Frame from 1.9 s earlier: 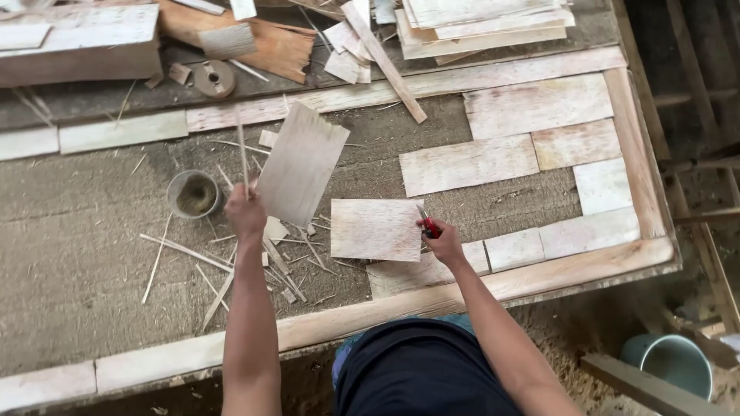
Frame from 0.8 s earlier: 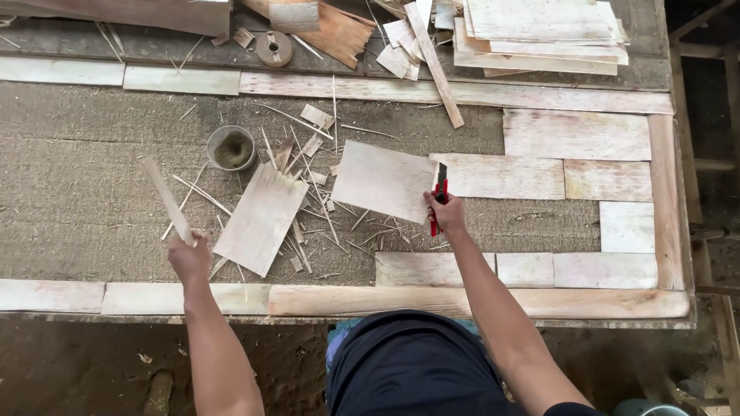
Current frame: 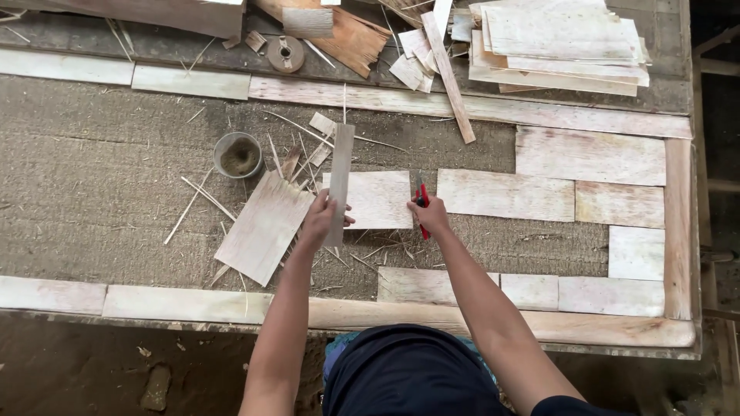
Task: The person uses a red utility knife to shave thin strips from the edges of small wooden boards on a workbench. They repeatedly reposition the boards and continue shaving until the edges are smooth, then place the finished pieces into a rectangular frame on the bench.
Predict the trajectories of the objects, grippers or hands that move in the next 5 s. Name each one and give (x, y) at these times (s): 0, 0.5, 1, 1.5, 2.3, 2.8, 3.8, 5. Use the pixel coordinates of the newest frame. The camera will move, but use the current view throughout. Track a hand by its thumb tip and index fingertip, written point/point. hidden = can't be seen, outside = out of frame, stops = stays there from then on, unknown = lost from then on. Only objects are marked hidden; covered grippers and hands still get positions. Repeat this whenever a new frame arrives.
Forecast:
red utility knife: (422, 203) (422, 210) (413, 233) (419, 233) (412, 232) (412, 231) (412, 230) (419, 237)
narrow flat wooden strip: (339, 185) (369, 176) (394, 197) stops
left hand: (332, 201)/(337, 189) (366, 212)/(356, 192) (402, 216)/(388, 201) (398, 222)/(397, 188) stops
right hand: (407, 204)/(411, 203) (403, 209)/(407, 206) (397, 235)/(402, 232) (403, 232)/(408, 232) (390, 244)/(409, 237) (389, 244)/(409, 236) (391, 245)/(410, 235) (407, 240)/(412, 242)

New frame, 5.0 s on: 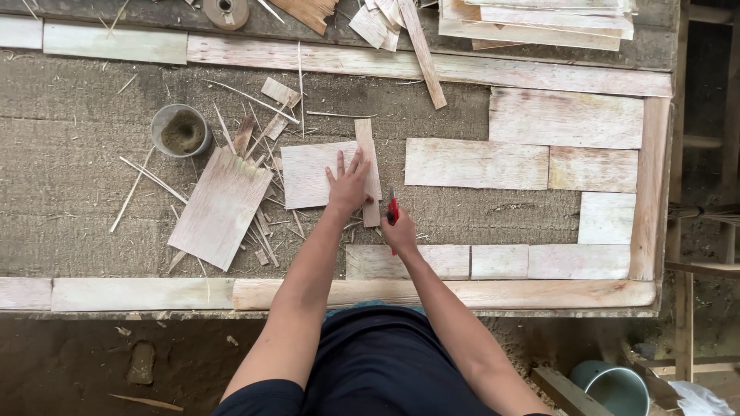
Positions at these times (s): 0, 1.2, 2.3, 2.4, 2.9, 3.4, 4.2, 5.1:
red utility knife: (393, 215) (386, 158) (381, 214) (383, 218) (388, 177) (377, 153) (379, 195) (384, 159)
right hand: (381, 219)/(386, 220) (375, 167)/(383, 168) (376, 222)/(383, 221) (377, 228)/(383, 225) (385, 185)/(392, 175) (367, 168)/(376, 157) (373, 204)/(378, 200) (373, 170)/(383, 169)

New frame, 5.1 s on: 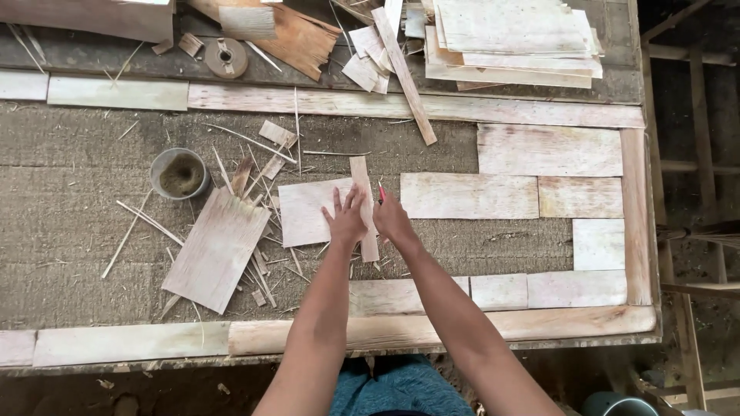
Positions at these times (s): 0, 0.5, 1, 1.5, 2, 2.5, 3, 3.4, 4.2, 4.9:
red utility knife: (382, 196) (372, 187) (375, 207) (382, 259) (391, 235) (377, 192) (374, 193) (379, 234) (389, 245) (377, 189)
right hand: (371, 207)/(380, 206) (358, 204)/(370, 200) (369, 225)/(377, 221) (372, 268)/(380, 267) (379, 243)/(387, 246) (365, 202)/(375, 205) (359, 207)/(370, 208) (371, 241)/(379, 243) (378, 253)/(384, 259) (364, 202)/(374, 205)

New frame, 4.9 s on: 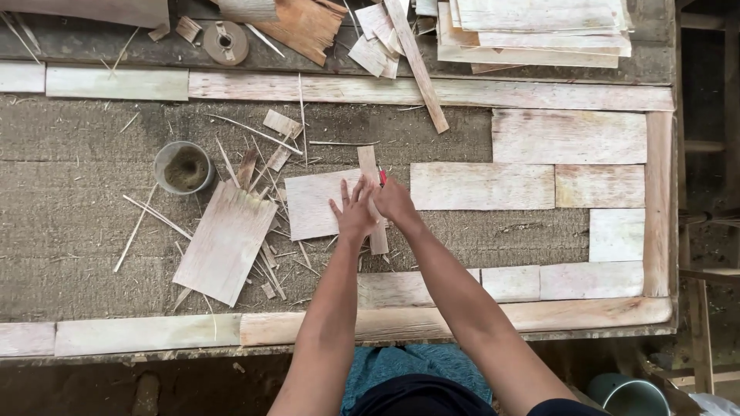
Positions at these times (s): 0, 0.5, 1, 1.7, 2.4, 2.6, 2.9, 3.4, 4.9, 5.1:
red utility knife: (383, 179) (380, 178) (384, 210) (389, 249) (385, 181) (381, 180) (379, 182) (385, 225) (378, 183) (379, 183)
right hand: (369, 194)/(380, 196) (367, 192)/(379, 194) (373, 221)/(382, 219) (380, 260)/(388, 260) (376, 189)/(386, 194) (371, 189)/(383, 193) (365, 194)/(377, 197) (378, 232)/(386, 232) (366, 195)/(376, 197) (363, 197)/(374, 198)

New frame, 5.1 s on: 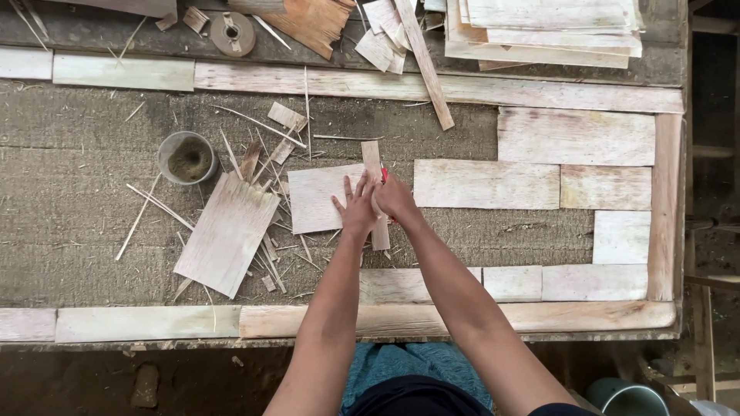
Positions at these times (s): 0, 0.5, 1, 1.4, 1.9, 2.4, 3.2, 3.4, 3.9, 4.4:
red utility knife: (384, 176) (390, 213) (408, 251) (425, 253) (409, 218) (401, 210) (405, 241) (407, 249) (433, 224) (433, 226)
small rectangular wooden board: (334, 198) (334, 198) (334, 198) (334, 198) (334, 198) (343, 199) (331, 218) (331, 226) (361, 256) (367, 268)
narrow flat wooden strip: (376, 195) (376, 195) (376, 195) (382, 191) (263, 196) (248, 214) stops
left hand: (381, 217)/(376, 180) (375, 216)/(377, 180) (380, 219)/(374, 188) (385, 229)/(364, 200) (278, 234)/(258, 213) (317, 232)/(327, 219) (356, 182)/(346, 187) (357, 185)/(346, 200) (386, 213)/(372, 224) (411, 214)/(394, 228)
right hand: (368, 189)/(379, 191) (379, 221)/(387, 222) (394, 255)/(398, 257) (416, 258)/(418, 260) (396, 226)/(400, 228) (385, 222)/(391, 221) (383, 240)/(390, 242) (386, 249)/(392, 250) (412, 225)/(414, 224) (409, 228)/(414, 229)

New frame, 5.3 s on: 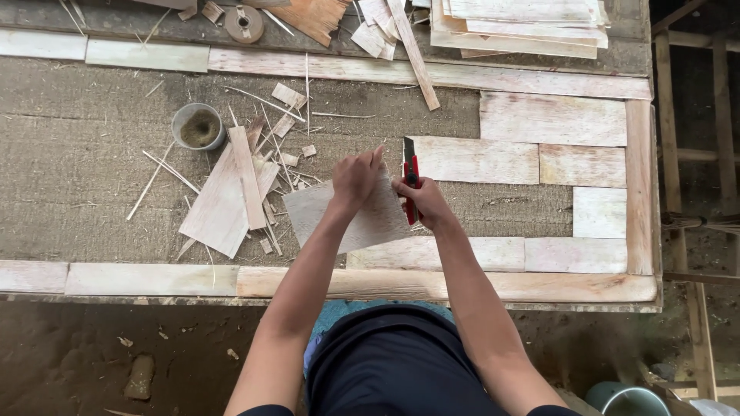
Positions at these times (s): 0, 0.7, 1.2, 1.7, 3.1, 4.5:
red utility knife: (410, 180) (403, 187) (401, 186) (400, 186) (401, 191) (404, 195)
small rectangular wooden board: (347, 213) (337, 212) (336, 208) (332, 205) (328, 197) (324, 197)
left hand: (387, 152)/(375, 171) (374, 151)/(367, 169) (371, 145)/(362, 167) (366, 142)/(357, 165) (351, 137)/(349, 160) (341, 134)/(341, 159)
right hand: (388, 183)/(396, 188) (382, 194)/(386, 193) (383, 188)/(387, 191) (382, 192)/(387, 194) (382, 192)/(387, 197) (387, 199)/(389, 203)

